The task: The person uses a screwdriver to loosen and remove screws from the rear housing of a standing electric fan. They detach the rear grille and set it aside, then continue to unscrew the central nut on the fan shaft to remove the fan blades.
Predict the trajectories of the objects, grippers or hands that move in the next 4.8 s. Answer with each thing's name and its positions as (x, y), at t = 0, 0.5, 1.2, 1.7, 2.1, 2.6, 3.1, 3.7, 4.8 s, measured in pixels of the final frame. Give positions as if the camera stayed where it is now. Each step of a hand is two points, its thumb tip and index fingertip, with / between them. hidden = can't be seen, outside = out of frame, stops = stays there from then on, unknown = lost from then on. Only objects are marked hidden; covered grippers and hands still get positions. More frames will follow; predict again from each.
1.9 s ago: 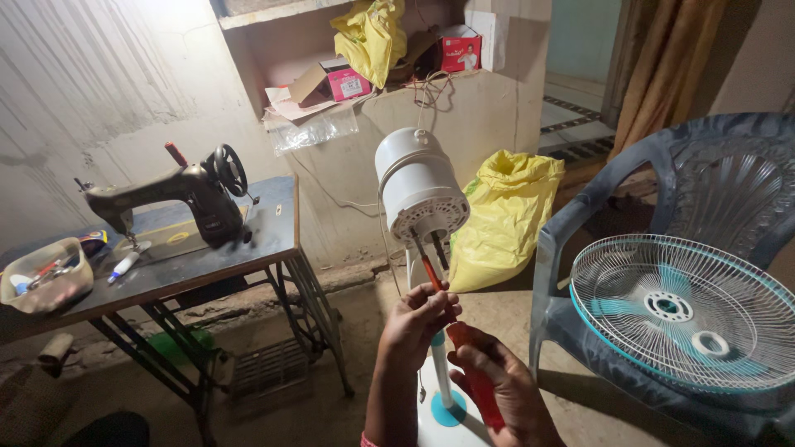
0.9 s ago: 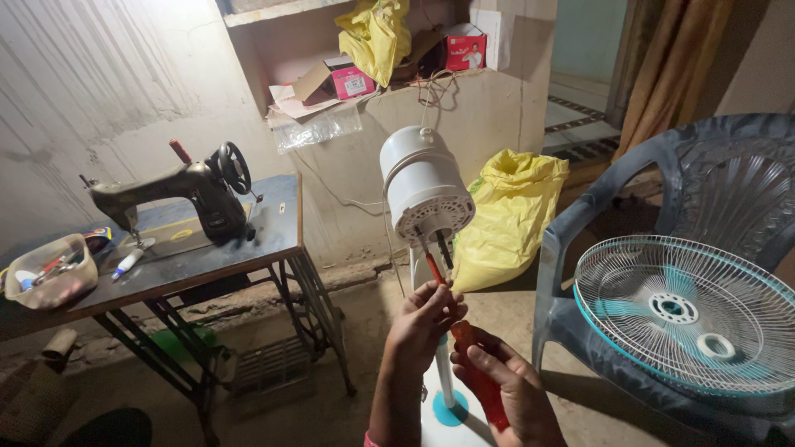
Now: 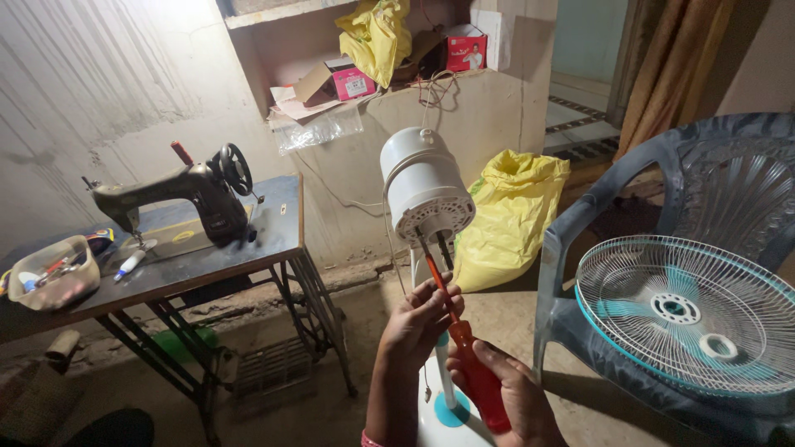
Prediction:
left hand: (440, 289)/(448, 275) (441, 288)/(448, 281) (437, 288)/(451, 278) (441, 290)/(452, 284) (395, 258)/(394, 253) (402, 236)/(391, 220) (402, 237)/(391, 224) stops
right hand: (480, 342)/(461, 342) (474, 350)/(468, 340) (471, 350)/(464, 340) (460, 359)/(462, 341) (456, 351)/(449, 357) (472, 336)/(448, 348) (481, 342)/(441, 351) (451, 360)/(452, 338) (494, 333)/(454, 342)

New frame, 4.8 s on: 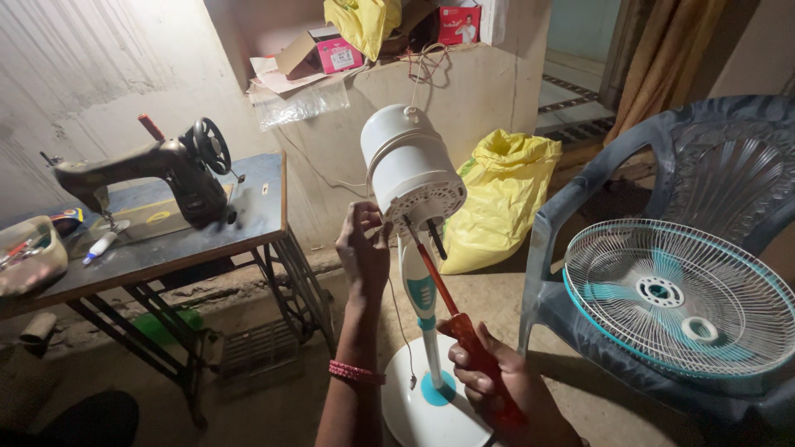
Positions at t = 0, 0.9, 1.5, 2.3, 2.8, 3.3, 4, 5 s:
red-orange screwdriver: (456, 318) (496, 306) (516, 302) (575, 290) (607, 296) (594, 315) (586, 337) (590, 328)
white wire fan grille: (674, 296) (674, 296) (674, 296) (674, 296) (674, 296) (674, 296) (674, 296) (647, 270)
left hand: (392, 222)/(377, 209) (405, 213)/(384, 198) (421, 240)/(419, 231) (572, 287)/(582, 283) (607, 291)/(616, 290) (588, 306)/(599, 311) (600, 329)/(599, 322) (604, 315)/(604, 314)
right hand: (487, 321)/(444, 330) (483, 349)/(489, 316) (502, 335)/(507, 312) (569, 319)/(563, 315) (591, 324)/(597, 319) (608, 339)/(603, 327) (631, 358)/(624, 355) (641, 359)/(638, 344)

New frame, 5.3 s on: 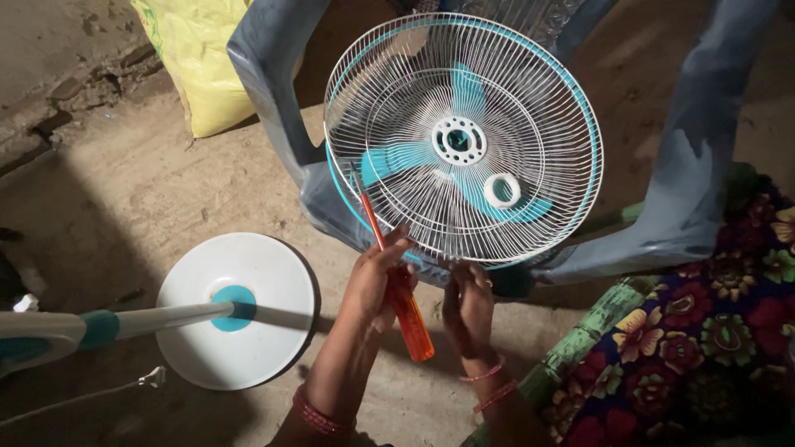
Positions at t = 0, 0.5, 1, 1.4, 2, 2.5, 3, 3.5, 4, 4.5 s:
red-orange screwdriver: (388, 261) (388, 261) (388, 257) (392, 258) (393, 262) (396, 276) (360, 321) outside outside outside
white wire fan grille: (461, 138) (462, 137) (464, 138) (468, 138) (467, 137) (483, 164) stops
left hand: (401, 245)/(405, 230) (400, 237)/(408, 222) (403, 235)/(411, 222) (406, 235)/(415, 219) (403, 237)/(413, 223) (413, 256)/(417, 244) (380, 299)/(394, 288) outside/(252, 446) outside outside
right hand: (453, 275)/(447, 262) (443, 245)/(449, 231) (455, 206)/(460, 196) (453, 205)/(458, 196) (435, 249)/(440, 243) (445, 270)/(442, 267) (409, 302)/(407, 295) outside/(283, 433) outside outside

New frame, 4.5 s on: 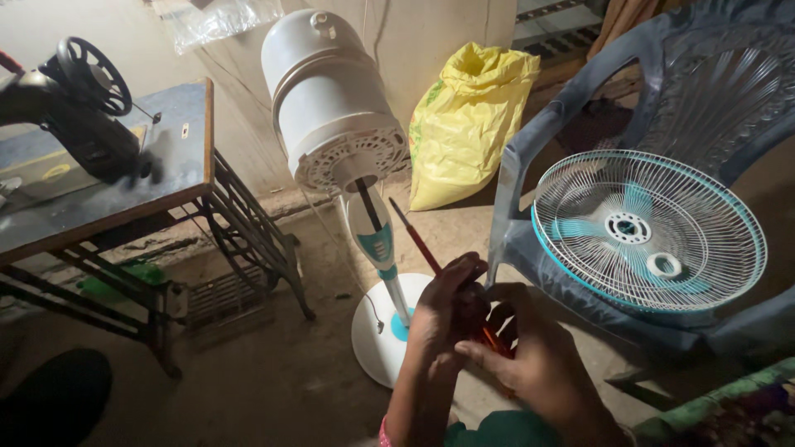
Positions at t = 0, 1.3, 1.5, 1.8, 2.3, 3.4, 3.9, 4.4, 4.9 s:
red-orange screwdriver: (457, 293) (505, 301) (504, 301) (501, 300) (494, 293) (470, 289) (465, 281) (464, 279) (465, 270)
left hand: (466, 261)/(478, 259) (398, 187)/(405, 179) (398, 185)/(408, 182) (396, 180)/(406, 178) (391, 178)/(402, 174) (381, 172)/(393, 166) (378, 173)/(385, 166) (379, 172)/(387, 162) (382, 170)/(388, 155)
right hand: (464, 350)/(486, 294) (539, 373)/(539, 313) (538, 372)/(538, 312) (533, 370)/(529, 307) (528, 366)/(524, 306) (503, 328)/(491, 303) (498, 324)/(484, 288) (490, 316)/(478, 279) (478, 320)/(479, 287)

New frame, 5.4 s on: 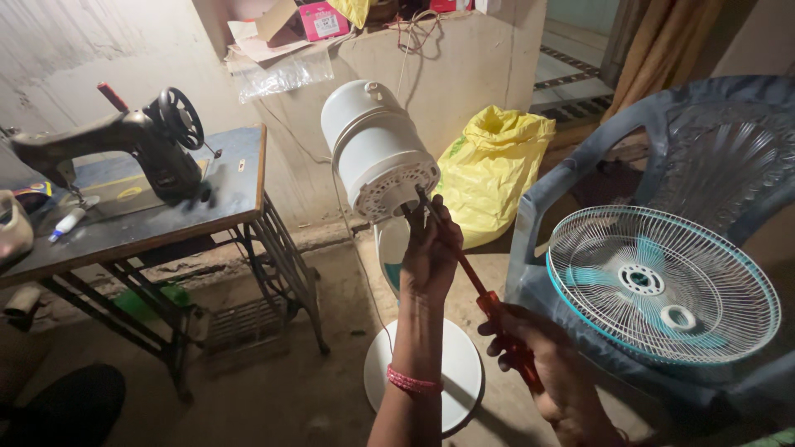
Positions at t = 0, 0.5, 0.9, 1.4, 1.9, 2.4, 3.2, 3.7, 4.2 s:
red-orange screwdriver: (482, 293) (486, 288) (488, 282) (483, 293) (488, 288) (482, 295) (490, 285) stops
left hand: (429, 219)/(425, 201) (428, 222)/(423, 204) (434, 222)/(423, 198) (430, 223)/(420, 197) (424, 220)/(421, 201) (424, 217)/(420, 200) (426, 215)/(421, 197) (418, 212)/(426, 194) (413, 203)/(419, 193)
right hand: (509, 317)/(491, 306) (509, 320)/(498, 302) (502, 329)/(512, 293) (519, 318)/(504, 302) (510, 332)/(513, 303) (524, 324)/(499, 308) (510, 330)/(519, 297) (522, 318)/(524, 294) (528, 315)/(521, 301)

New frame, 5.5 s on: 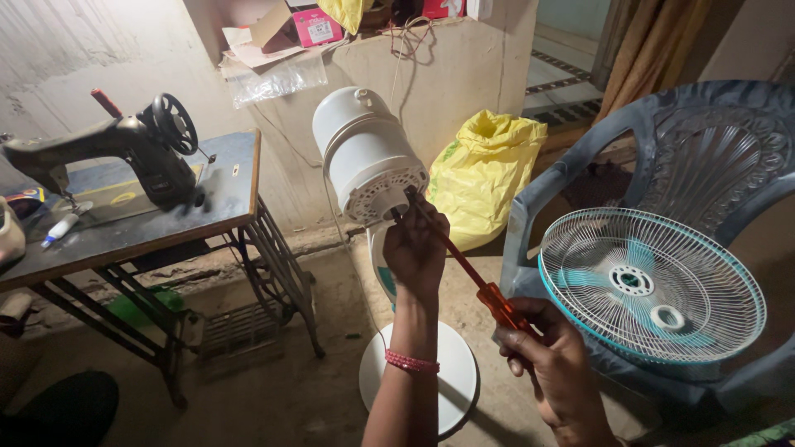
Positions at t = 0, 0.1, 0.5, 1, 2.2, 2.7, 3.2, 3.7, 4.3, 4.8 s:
left hand: (406, 215)/(412, 193) (399, 222)/(411, 193) (374, 217)/(406, 196) (382, 210)/(410, 194) (402, 212)/(409, 200) (404, 212)/(403, 211) (403, 215)/(408, 204) (404, 213)/(406, 205) (401, 214)/(401, 201) (402, 215)/(408, 199)
right hand: (503, 334)/(506, 310) (506, 334)/(509, 310) (504, 335)/(506, 309) (504, 329)/(512, 307) (497, 323)/(510, 297) (502, 320)/(512, 297) (498, 321)/(498, 309) (508, 314)/(502, 304) (495, 322)/(510, 305) (517, 312)/(522, 293)

